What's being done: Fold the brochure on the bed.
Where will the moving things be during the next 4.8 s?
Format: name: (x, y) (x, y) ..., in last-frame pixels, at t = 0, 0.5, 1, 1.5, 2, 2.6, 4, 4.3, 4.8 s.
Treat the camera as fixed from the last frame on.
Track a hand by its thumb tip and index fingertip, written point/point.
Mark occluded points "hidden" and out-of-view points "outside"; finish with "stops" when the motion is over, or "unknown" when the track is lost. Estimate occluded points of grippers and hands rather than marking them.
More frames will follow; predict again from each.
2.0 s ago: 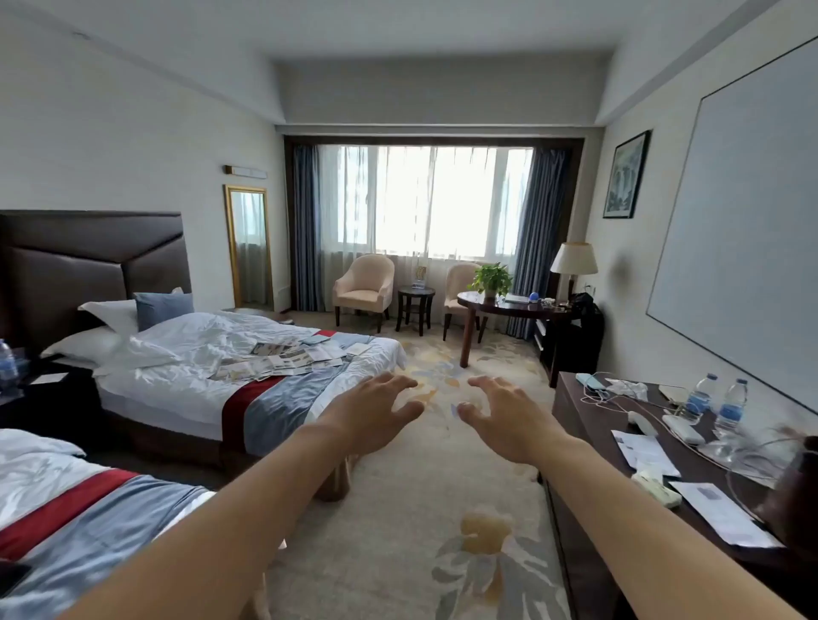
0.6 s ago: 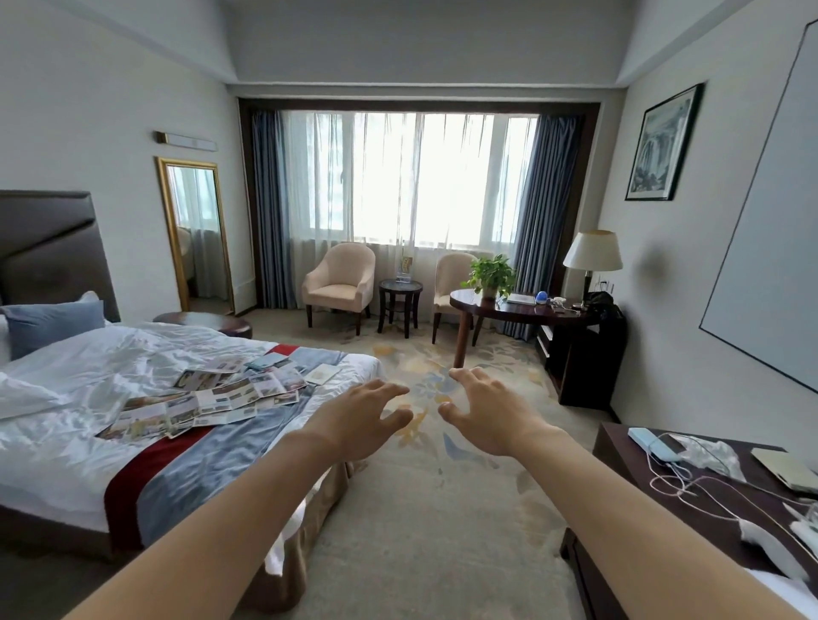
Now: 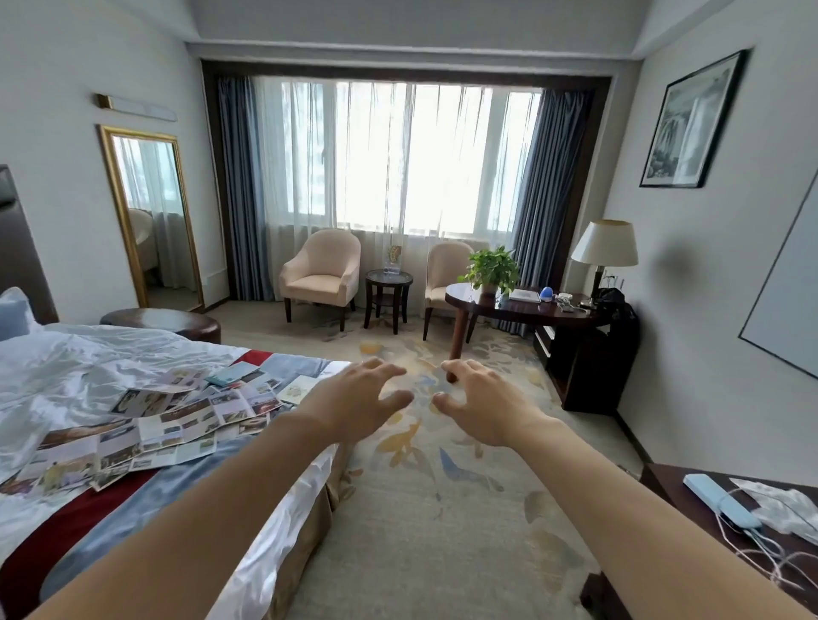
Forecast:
left hand: (413, 391)/(407, 365) (395, 327)/(393, 318) (377, 298)/(374, 294) (329, 290)/(324, 289) (273, 308)/(263, 310) (229, 347)/(220, 351) (225, 424)/(206, 412) (213, 426)/(205, 412) (198, 403)/(199, 403)
right hand: (431, 392)/(442, 358) (406, 330)/(412, 311) (388, 298)/(392, 285) (336, 296)/(337, 288) (289, 316)/(284, 312) (242, 355)/(232, 351) (226, 413)/(212, 408) (227, 412)/(213, 406) (216, 394)/(200, 388)

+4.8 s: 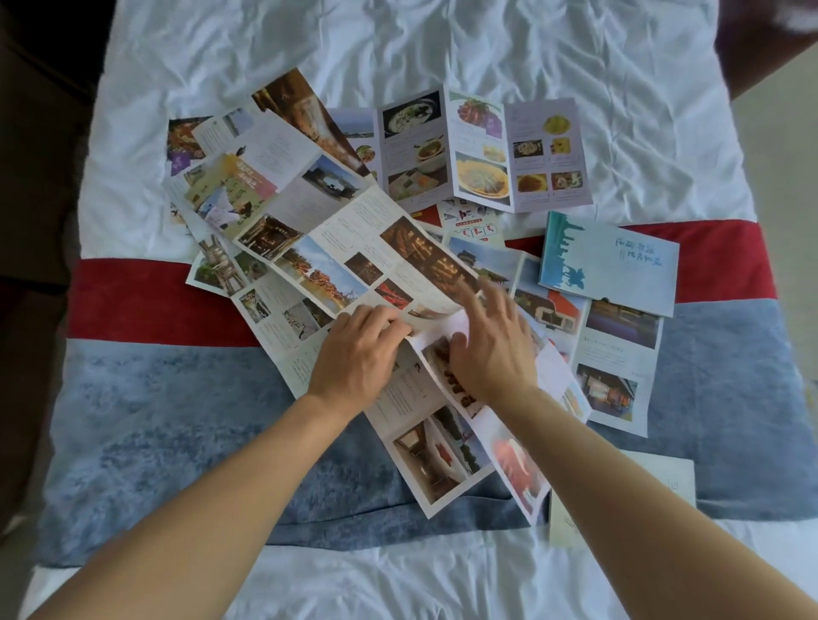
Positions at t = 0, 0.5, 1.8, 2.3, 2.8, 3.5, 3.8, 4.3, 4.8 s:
lilac brochure with bronze tower cover: (390, 271) (370, 289) (333, 310) (339, 329) (343, 324) (337, 315) (353, 325) (375, 396) (397, 415)
left hand: (390, 334)/(400, 329) (358, 356)/(361, 324) (321, 381)/(321, 357) (300, 356)/(309, 353) (315, 359)/(317, 312) (335, 338)/(312, 280) (353, 330)/(332, 279) (349, 335)/(339, 346) (360, 371)/(357, 337)
right hand: (461, 336)/(461, 282) (454, 338)/(475, 307) (386, 327)/(376, 335) (394, 341)/(388, 310) (391, 330)/(418, 292) (379, 311)/(369, 303) (399, 316)/(380, 304) (406, 321)/(400, 310) (417, 361)/(435, 329)

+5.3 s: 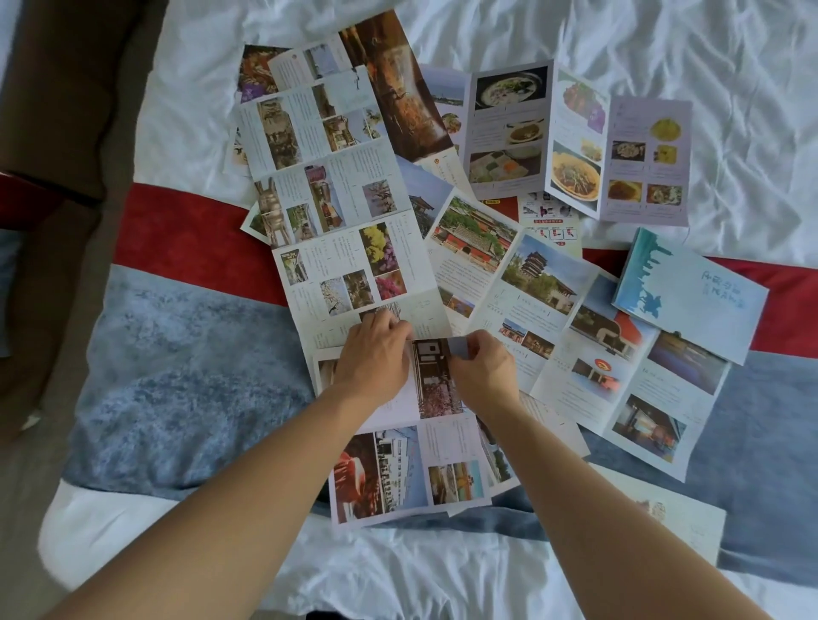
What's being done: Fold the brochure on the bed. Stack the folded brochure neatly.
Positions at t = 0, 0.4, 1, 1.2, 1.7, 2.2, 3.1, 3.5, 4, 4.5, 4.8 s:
lilac brochure with bronze tower cover: (409, 428) (394, 360) (412, 365) (394, 397) (287, 439) (181, 442) (202, 427) (199, 426) (200, 413) stops
left hand: (404, 343)/(406, 336) (369, 295)/(377, 285) (413, 384)/(409, 369) (375, 384)/(362, 341) (260, 407)/(254, 401) (188, 427)/(168, 392) (230, 482)/(214, 421) (219, 466)/(213, 426) (268, 336)/(270, 320) (292, 352)/(318, 291) (308, 349)/(314, 318)
right hand: (459, 356)/(458, 348) (460, 371)/(460, 366) (448, 368)/(442, 348) (449, 378)/(441, 358) (330, 404)/(379, 326) (241, 417)/(253, 357) (228, 430)/(219, 391) (245, 396)/(234, 365) (350, 343)/(356, 305) (418, 338)/(440, 298) (438, 323)/(450, 311)

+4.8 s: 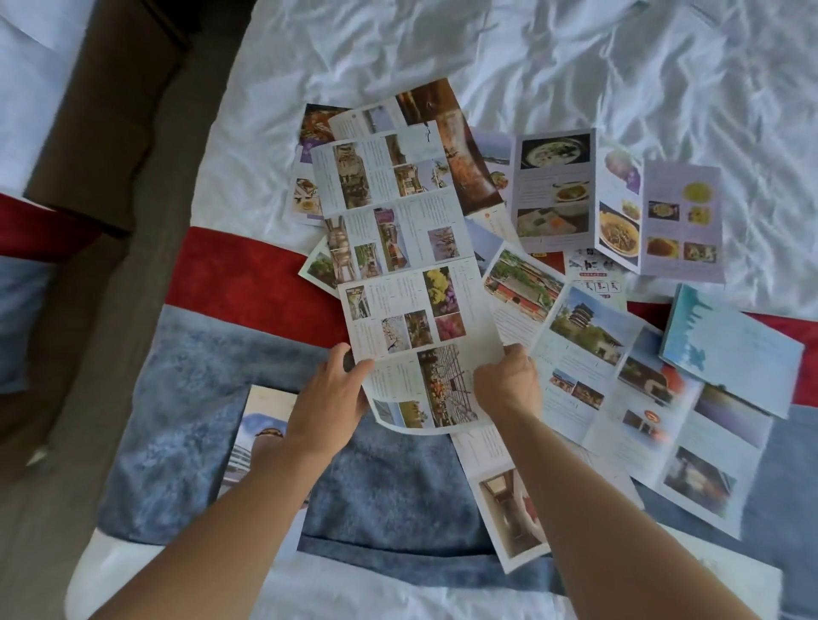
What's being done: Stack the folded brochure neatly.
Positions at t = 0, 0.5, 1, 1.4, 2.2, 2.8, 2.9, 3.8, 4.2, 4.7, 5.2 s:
pale green brochure with blossom cover: (403, 275) (393, 256) (395, 254) (400, 273) (395, 328) (420, 379) (424, 378) (456, 391) (442, 401) (325, 458) (236, 509)
left hand: (362, 396)/(368, 365) (334, 345)/(337, 357) (335, 332)/(325, 314) (339, 337)/(315, 306) (388, 370)/(387, 371) (371, 370)/(350, 334) (363, 371)/(341, 336) (432, 401)/(416, 362) (414, 384)/(404, 352) (309, 449)/(310, 415) (224, 507)/(237, 465)
right hand: (492, 372)/(500, 359) (537, 338)/(517, 339) (467, 317)/(469, 306) (473, 342)/(466, 329) (480, 337)/(489, 342) (480, 380)/(486, 363) (484, 381)/(497, 362) (488, 368)/(514, 344) (480, 383)/(507, 337) (356, 447)/(359, 400) (278, 496)/(277, 448)

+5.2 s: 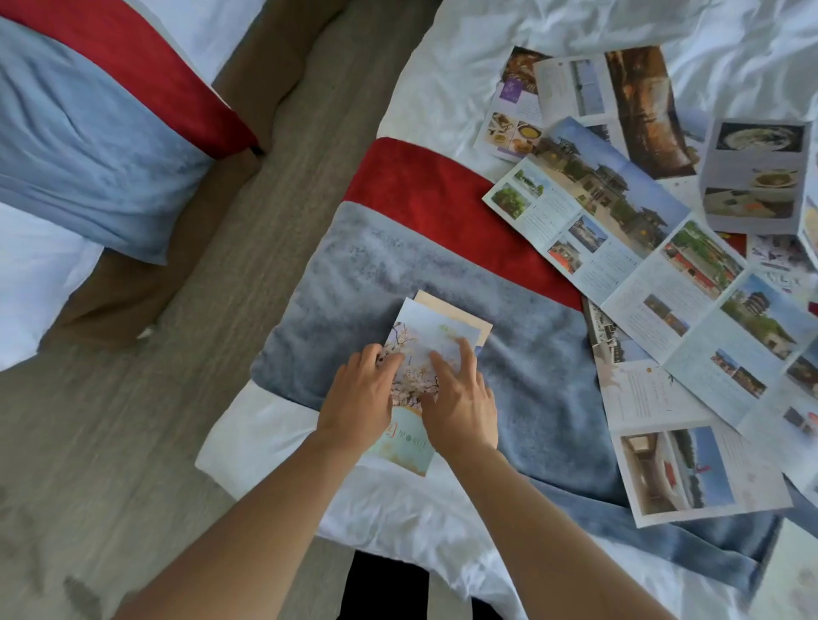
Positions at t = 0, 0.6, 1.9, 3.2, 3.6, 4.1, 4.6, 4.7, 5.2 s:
pale green brochure with blossom cover: (419, 384) (428, 377) (437, 377) (404, 366) stops
light blue brochure with horse statue cover: (700, 316) (700, 316) (700, 316) (696, 314) (716, 323) (730, 334) (747, 341) (746, 350) (757, 384)
left hand: (384, 389)/(401, 355) (390, 382)/(411, 345) (425, 370)/(434, 332) (542, 237)/(536, 240) (546, 252)/(561, 240) (578, 239)/(578, 242) (607, 267)/(615, 264) (623, 282)/(630, 283) (698, 358)/(690, 354)
right hand: (433, 393)/(437, 350) (432, 383)/(448, 343) (488, 373)/(508, 328) (641, 340)/(651, 307) (648, 322)/(672, 294) (663, 329)/(688, 307) (700, 358)/(739, 338) (715, 368)/(752, 348) (803, 418)/outside

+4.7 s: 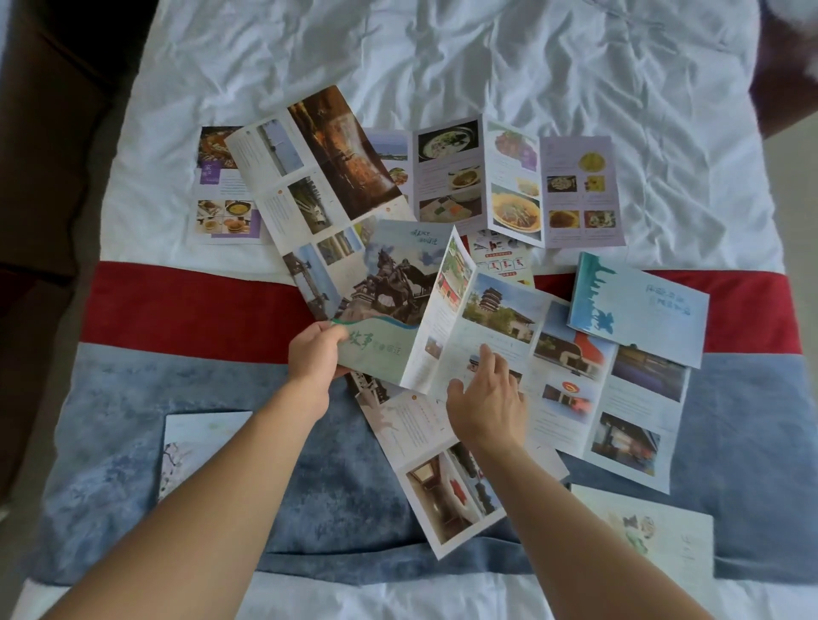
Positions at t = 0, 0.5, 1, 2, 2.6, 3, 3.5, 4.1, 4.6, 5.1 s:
light blue brochure with horse statue cover: (492, 343) (544, 364) (551, 365) (561, 380) (550, 388) (472, 392) (258, 471) (151, 523) (164, 515) (165, 512)
left hand: (343, 335)/(346, 334) (448, 371)/(441, 369) (442, 354)/(439, 350) (509, 371)/(501, 374) (506, 382)/(496, 353) (431, 400)/(433, 342) (237, 478)/(229, 424) (157, 535)/(144, 478) (172, 538)/(161, 478) (174, 528)/(156, 471)
right hand: (455, 380)/(485, 346) (546, 392)/(571, 366) (555, 396)/(576, 366) (605, 363)/(591, 362) (580, 394)/(594, 358) (493, 399)/(507, 344) (298, 468)/(306, 405) (209, 521)/(216, 453) (215, 523)/(226, 457) (217, 521)/(227, 460)

